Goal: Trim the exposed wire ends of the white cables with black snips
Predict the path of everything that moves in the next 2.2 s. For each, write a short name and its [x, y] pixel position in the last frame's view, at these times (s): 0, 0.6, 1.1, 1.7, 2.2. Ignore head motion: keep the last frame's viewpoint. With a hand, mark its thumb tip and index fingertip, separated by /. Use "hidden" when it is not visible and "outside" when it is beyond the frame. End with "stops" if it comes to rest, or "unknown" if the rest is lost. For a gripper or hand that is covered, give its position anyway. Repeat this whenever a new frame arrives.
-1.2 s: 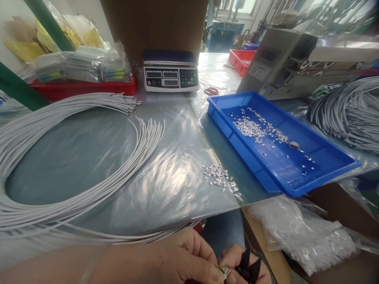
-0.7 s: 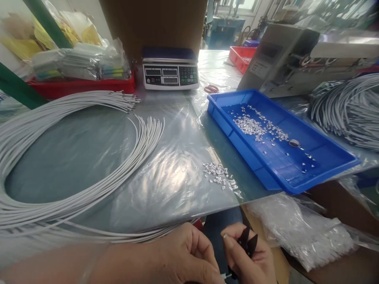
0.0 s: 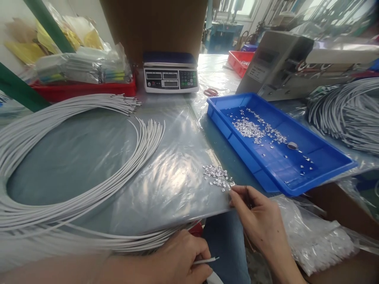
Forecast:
black snips: [249, 202] [238, 191] [217, 191] [222, 200] [225, 201]
single white cable: [204, 261] [206, 237] hidden hidden hidden
left hand: [205, 273]/[204, 280] [201, 271]/[210, 251] [189, 261]/[188, 260] [107, 188]/[126, 186] [99, 189]/[119, 166]
right hand: [231, 191]/[230, 195] [224, 172]/[217, 174] [206, 169]/[196, 171] [214, 177]/[202, 180] [217, 179]/[204, 183]

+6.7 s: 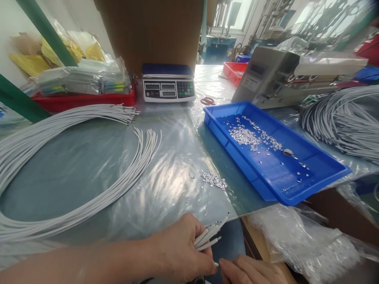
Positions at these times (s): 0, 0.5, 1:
small bunch of white cables: [203, 240] [205, 250] [203, 240]
left hand: [210, 271]/[203, 268] outside [215, 262]/[208, 270]

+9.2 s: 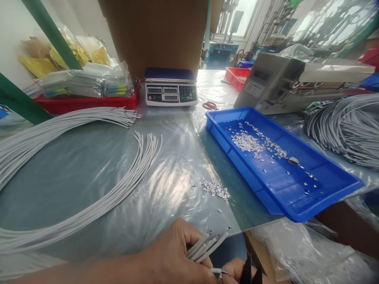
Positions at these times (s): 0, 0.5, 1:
left hand: outside/[200, 281] outside [214, 267]/[209, 280]

